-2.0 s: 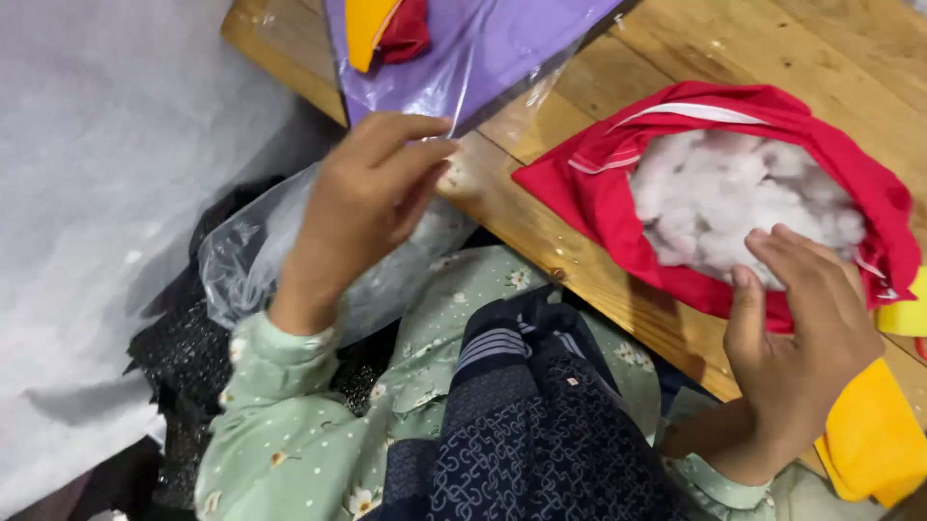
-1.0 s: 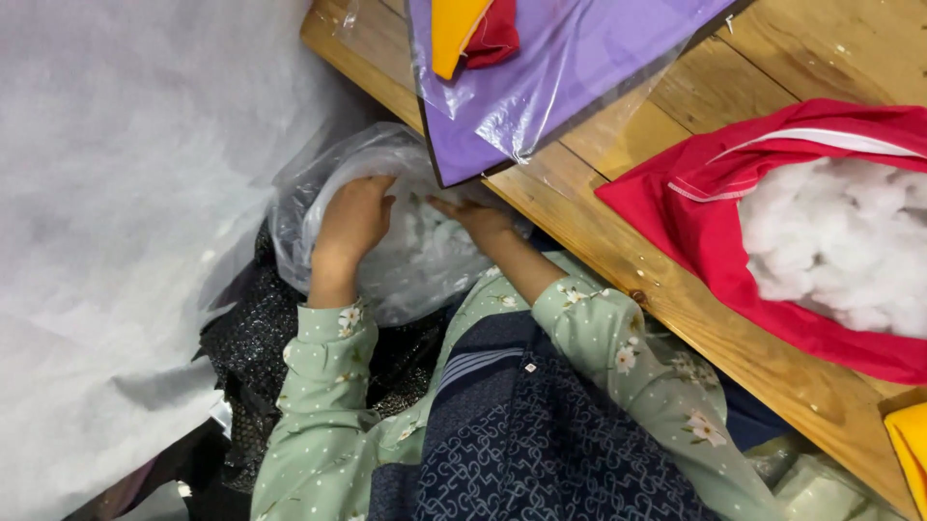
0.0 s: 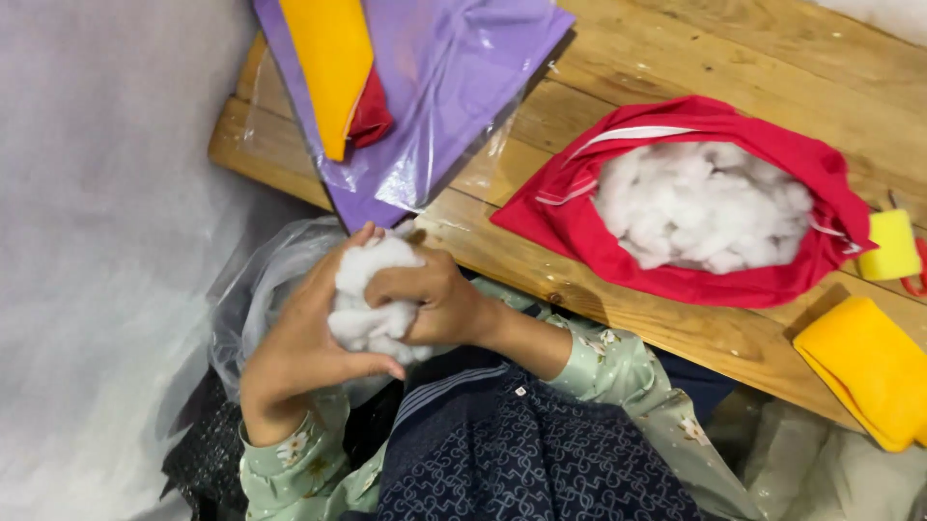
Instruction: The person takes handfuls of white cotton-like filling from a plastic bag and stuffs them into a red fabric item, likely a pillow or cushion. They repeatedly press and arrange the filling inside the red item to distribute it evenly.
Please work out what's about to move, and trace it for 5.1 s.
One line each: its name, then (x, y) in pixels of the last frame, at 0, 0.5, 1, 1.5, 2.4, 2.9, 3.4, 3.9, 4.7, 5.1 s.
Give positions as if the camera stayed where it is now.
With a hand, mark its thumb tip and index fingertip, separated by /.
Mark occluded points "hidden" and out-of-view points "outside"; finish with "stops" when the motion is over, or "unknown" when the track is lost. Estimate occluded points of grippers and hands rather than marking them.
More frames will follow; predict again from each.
red fabric cushion cover: (695, 203) (695, 203) (687, 160) (712, 155) (726, 135) (697, 152) (699, 151) (705, 132) (689, 149) (701, 138)
handful of white filling: (377, 300) (755, 232) (700, 159) (716, 167) (759, 142) (724, 170) (723, 171) (758, 138) (734, 157) hidden
left hand: (399, 382)/(366, 226) (699, 257)/(784, 190) (666, 162)/(703, 132) (697, 169)/(711, 136) (749, 198)/(792, 69) (688, 180)/(716, 148) (692, 153)/(722, 128) (676, 186)/(750, 74) (632, 143)/(678, 117) (723, 192)/(756, 75)
right hand: (361, 331)/(369, 312) (737, 247)/(764, 244) (696, 167)/(737, 118) (723, 180)/(751, 128) (763, 153)/(840, 126) (742, 175)/(786, 147) (760, 156)/(764, 136) (787, 169)/(869, 138) (811, 152)/(823, 131) (729, 169)/(759, 138)

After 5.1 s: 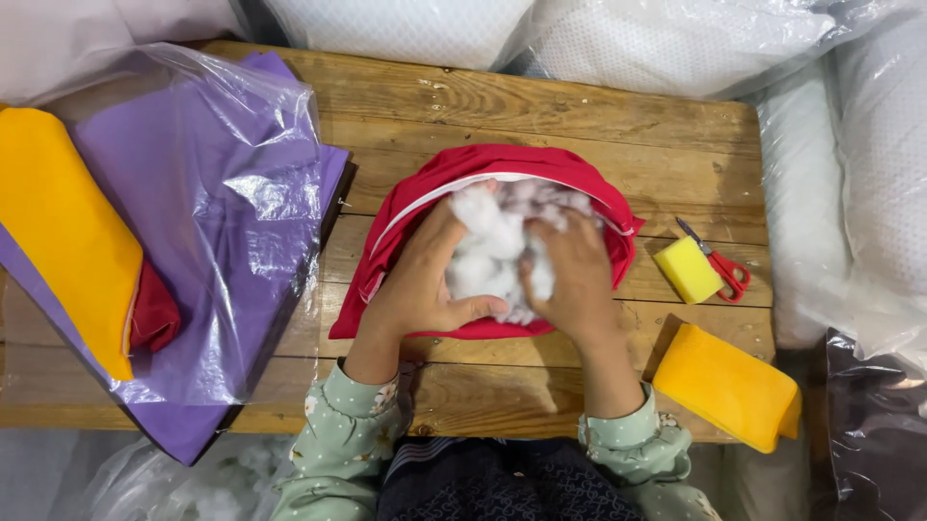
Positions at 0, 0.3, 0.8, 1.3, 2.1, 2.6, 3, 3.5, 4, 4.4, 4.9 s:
red fabric cushion cover: (492, 242) (493, 246) (493, 251) (492, 245) (502, 243) (502, 240) (501, 242) (489, 267) (495, 269) (496, 262) (513, 284)
left hand: (510, 311)/(498, 199) (479, 266)/(505, 227) (474, 302)/(499, 276) (478, 277)/(496, 234) (478, 272)/(497, 228) (498, 271)/(513, 225) (487, 265)/(479, 239) (503, 320)/(511, 260) (506, 310)/(516, 207) (482, 271)/(503, 216) (509, 332)/(525, 231)
right hand: (528, 262)/(538, 233) (523, 283)/(506, 239) (543, 272)/(538, 245) (513, 296)/(502, 235) (571, 222)/(577, 213) (517, 248)/(525, 230) (556, 247)/(574, 210) (526, 304)/(522, 252) (531, 321)/(524, 268) (515, 273)/(514, 235) (540, 342)/(528, 283)

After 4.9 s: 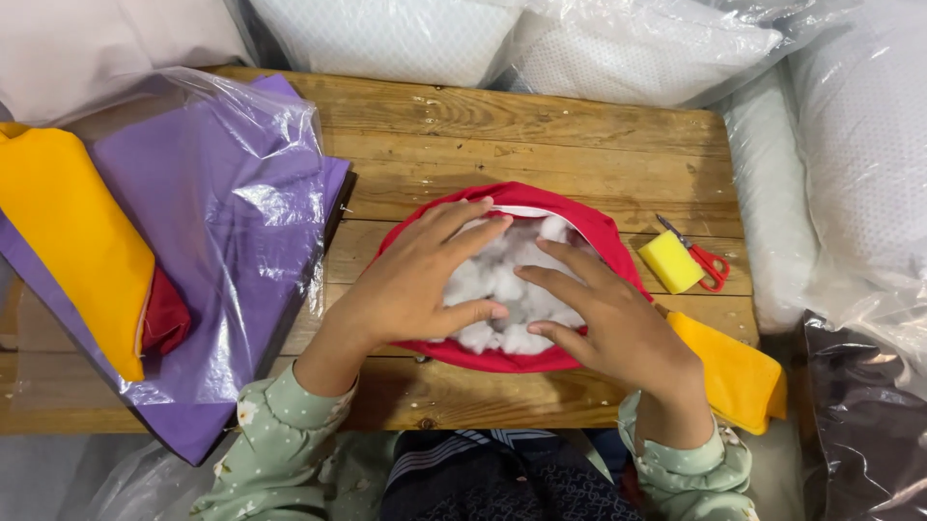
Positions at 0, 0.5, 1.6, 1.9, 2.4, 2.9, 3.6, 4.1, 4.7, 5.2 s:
red fabric cushion cover: (503, 275) (490, 276) (484, 288) (493, 283) (478, 285) (495, 284) (496, 297) (494, 292) (504, 286) (493, 285)
left hand: (501, 317)/(511, 225) (487, 317)/(496, 260) (457, 307)/(463, 271) (446, 302)/(458, 267) (473, 337)/(470, 263) (429, 292)/(446, 267) (447, 315)/(459, 279) (488, 335)/(491, 267) (465, 355)/(487, 283) (464, 295)/(473, 275)
right hand: (530, 329)/(517, 274) (500, 307)/(492, 243) (528, 307)/(519, 276) (475, 298)/(460, 281) (549, 281)/(561, 259) (574, 302)/(547, 286) (550, 303)/(534, 301) (494, 343)/(488, 321) (539, 341)/(519, 281) (534, 290)/(530, 263)

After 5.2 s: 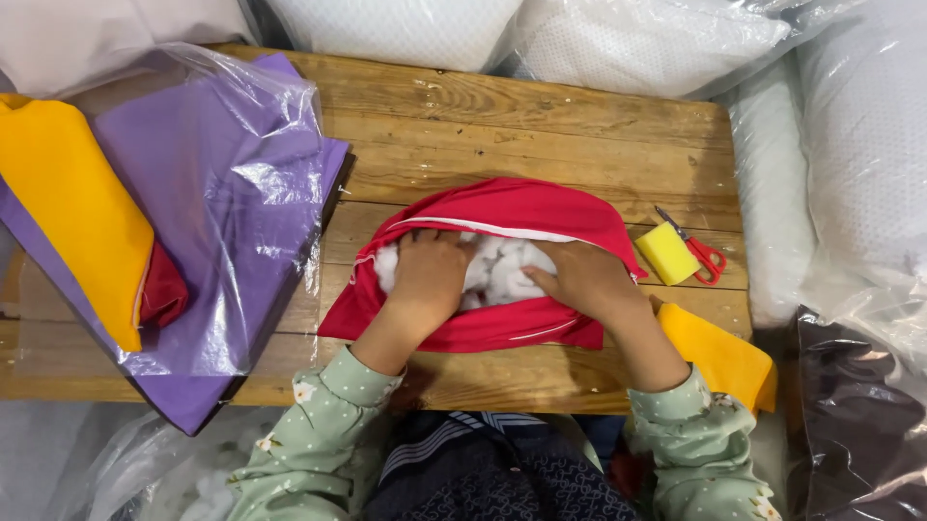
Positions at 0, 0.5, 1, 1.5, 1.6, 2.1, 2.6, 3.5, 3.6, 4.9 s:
red fabric cushion cover: (490, 266) (485, 262) (466, 269) (485, 266) (486, 267) (484, 281) stops
handful of white filling: hidden hidden hidden hidden hidden hidden hidden (251, 496) (250, 490) (472, 369)
left hand: (460, 275)/(470, 256) (466, 308)/(481, 217) (492, 321)/(518, 230) (479, 302)/(482, 261) (471, 290)/(472, 267) (477, 360)/(493, 315) (257, 470)/(262, 464) outside/(209, 494) (248, 514)/(209, 484) (446, 376)/(464, 344)
right hand: (529, 272)/(527, 245) (545, 312)/(523, 233) (531, 325)/(527, 242) (498, 321)/(490, 276) (521, 338)/(504, 274) (515, 327)/(511, 305) (505, 372)/(504, 361) (288, 483)/(221, 495) (292, 483)/(215, 490) (480, 378)/(485, 350)

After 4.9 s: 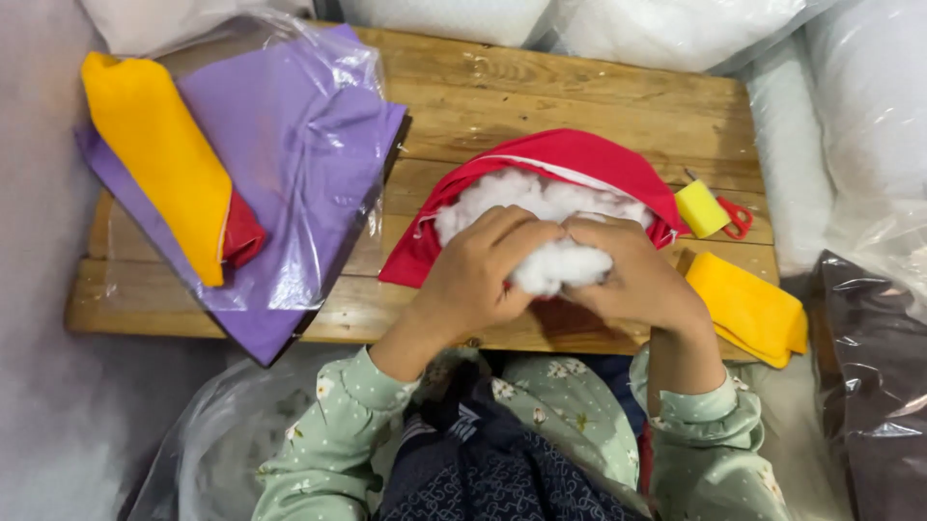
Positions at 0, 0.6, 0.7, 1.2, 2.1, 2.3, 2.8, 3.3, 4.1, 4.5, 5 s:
red fabric cushion cover: (536, 214) (533, 209) (536, 214) (550, 197) (544, 205) (547, 194) (546, 185) (555, 174) (549, 181) (548, 195) (553, 182)
handful of white filling: (558, 266) (549, 222) (545, 227) (566, 205) (553, 230) (568, 203) hidden hidden hidden hidden hidden
left hand: (544, 260)/(561, 230) (559, 245)/(563, 176) (544, 237)/(544, 188) (562, 218)/(567, 155) (533, 253)/(535, 232) (529, 227)/(533, 204) (586, 195)/(584, 173) (569, 246)/(576, 126) (568, 237)/(577, 165) (546, 220)/(551, 191) (558, 234)/(568, 158)
right hand: (556, 286)/(561, 260) (552, 236)/(543, 207) (547, 242)/(538, 206) (574, 234)/(596, 195) (589, 230)/(568, 210) (605, 195)/(601, 177) (610, 166)/(611, 162) (569, 213)/(574, 163) (581, 193)/(581, 183) (584, 184)/(594, 162) (593, 210)/(597, 156)

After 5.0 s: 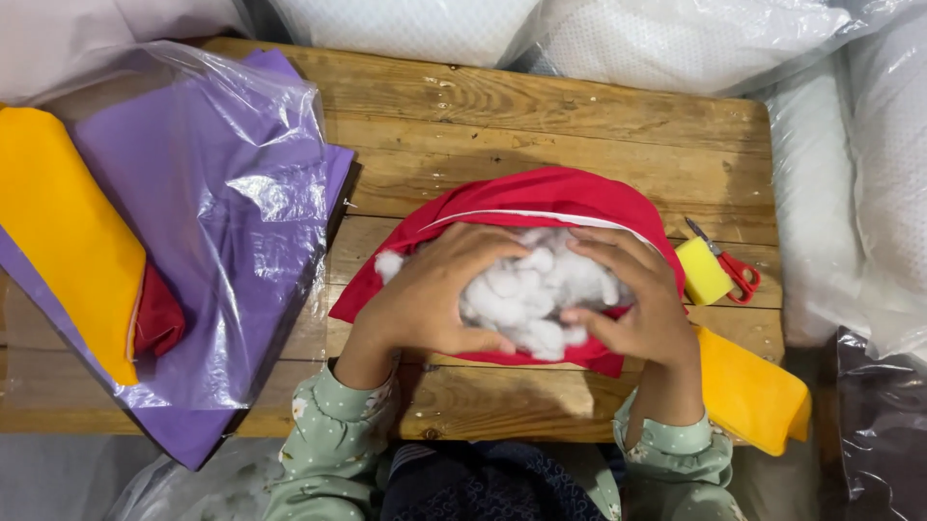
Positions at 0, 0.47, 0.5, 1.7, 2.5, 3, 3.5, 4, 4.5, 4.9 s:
handful of white filling: hidden hidden hidden hidden hidden hidden (257, 487) (259, 484) (185, 512) (502, 368)
left hand: (510, 356)/(525, 258) (467, 284)/(495, 255) (462, 279)/(488, 254) (511, 294)/(538, 242) (478, 402)/(484, 367) outside (267, 519)/(194, 489) (269, 489)/(253, 477) outside outside
right hand: (558, 314)/(565, 249) (560, 280)/(551, 274) (569, 277)/(560, 272) (634, 293)/(640, 241) (580, 349)/(586, 332) outside (311, 477)/(246, 450) (285, 514)/(237, 465) (256, 490)/(209, 448) (511, 365)/(503, 297)

